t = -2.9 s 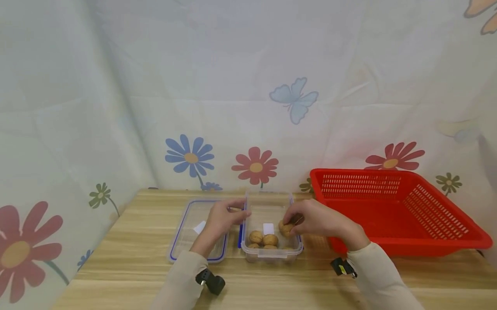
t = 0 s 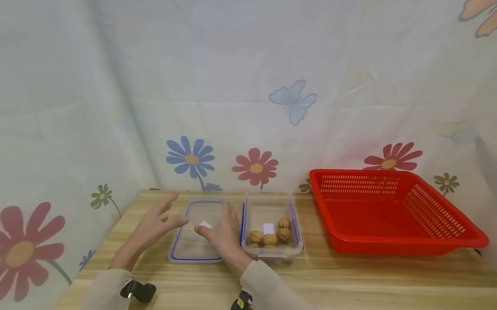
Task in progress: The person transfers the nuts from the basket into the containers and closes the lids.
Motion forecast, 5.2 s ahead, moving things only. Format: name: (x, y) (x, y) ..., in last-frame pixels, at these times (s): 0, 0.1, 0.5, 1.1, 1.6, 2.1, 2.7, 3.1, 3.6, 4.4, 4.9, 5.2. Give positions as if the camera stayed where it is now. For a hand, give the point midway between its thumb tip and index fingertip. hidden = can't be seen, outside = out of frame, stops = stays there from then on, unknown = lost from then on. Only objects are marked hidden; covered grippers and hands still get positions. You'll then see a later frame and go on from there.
clear plastic lid with blue seal: (200, 230) (200, 230) (197, 231) (184, 223) (191, 213) (224, 208) (258, 205) (269, 204) (272, 199) (271, 177) (272, 184) (273, 192)
left hand: (179, 204) (181, 206) (179, 216) (164, 207) (167, 195) (196, 191) (229, 187) (237, 187) (239, 187) (239, 183) (242, 183) (243, 183)
right hand: (207, 210) (209, 212) (214, 217) (210, 210) (216, 199) (249, 195) (280, 191) (288, 189) (291, 188) (290, 184) (291, 183) (292, 180)

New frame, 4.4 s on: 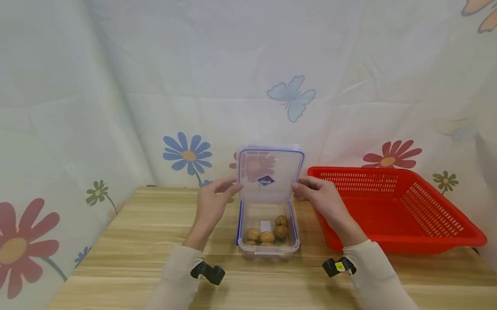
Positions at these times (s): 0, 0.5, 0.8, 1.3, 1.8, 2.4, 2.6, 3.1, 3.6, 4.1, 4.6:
clear plastic lid with blue seal: (269, 175) (269, 182) (270, 190) (269, 199) (269, 206) (267, 215) (267, 215) (262, 216) stops
left hand: (236, 181) (239, 181) (241, 180) (241, 187) (242, 195) (242, 202) (242, 203) (238, 204) (237, 203) (234, 203) (232, 202)
right hand: (287, 182) (289, 180) (290, 177) (286, 186) (284, 195) (282, 203) (281, 203) (277, 204) stops

